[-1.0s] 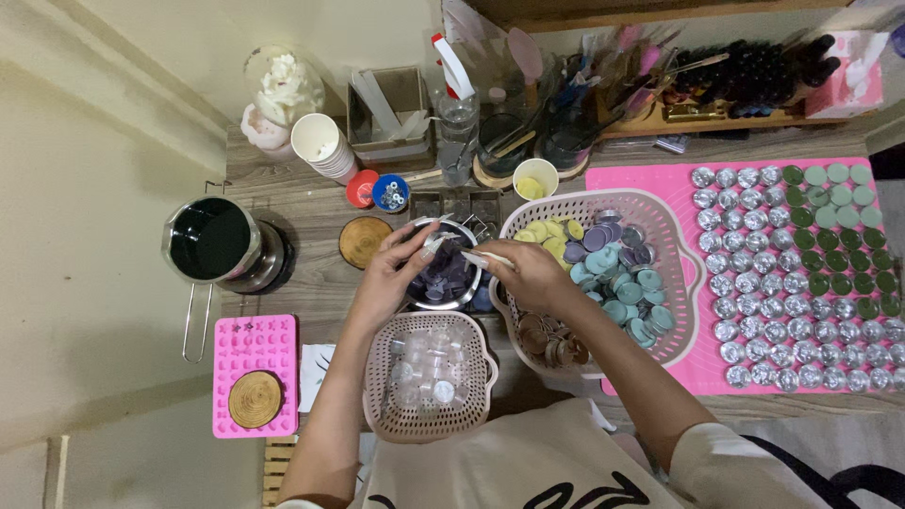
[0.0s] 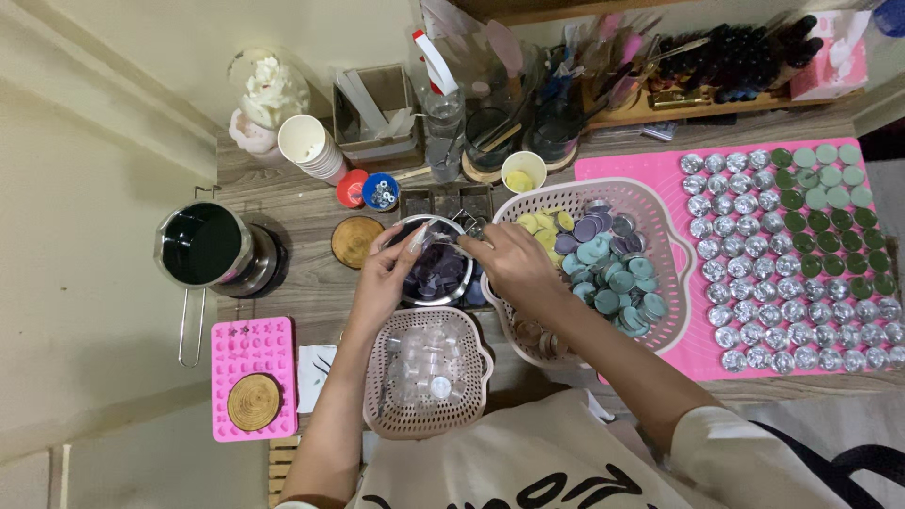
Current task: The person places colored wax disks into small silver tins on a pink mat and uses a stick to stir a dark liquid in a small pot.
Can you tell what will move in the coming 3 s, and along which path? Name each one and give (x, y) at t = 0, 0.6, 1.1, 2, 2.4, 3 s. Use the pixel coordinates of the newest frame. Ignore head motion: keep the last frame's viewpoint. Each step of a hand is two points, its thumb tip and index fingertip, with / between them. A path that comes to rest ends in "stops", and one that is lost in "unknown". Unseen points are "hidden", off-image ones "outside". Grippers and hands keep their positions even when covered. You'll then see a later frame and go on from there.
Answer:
small silver tin: (440, 232) (403, 233) (402, 240) (392, 236) (372, 231) (384, 237)
pale stick tool with gold tip: (472, 243) (468, 260) (482, 267) (485, 262) (461, 274) (457, 270)
left hand: (419, 249)/(425, 233) (397, 243)/(396, 223) (396, 250)/(397, 235) (369, 242)/(394, 227) (344, 236)/(374, 213) (357, 239)/(380, 209)
right hand: (490, 260)/(463, 237) (483, 264)/(472, 253) (489, 276)/(497, 274) (498, 271)/(503, 262) (470, 283)/(479, 292) (470, 279)/(472, 282)

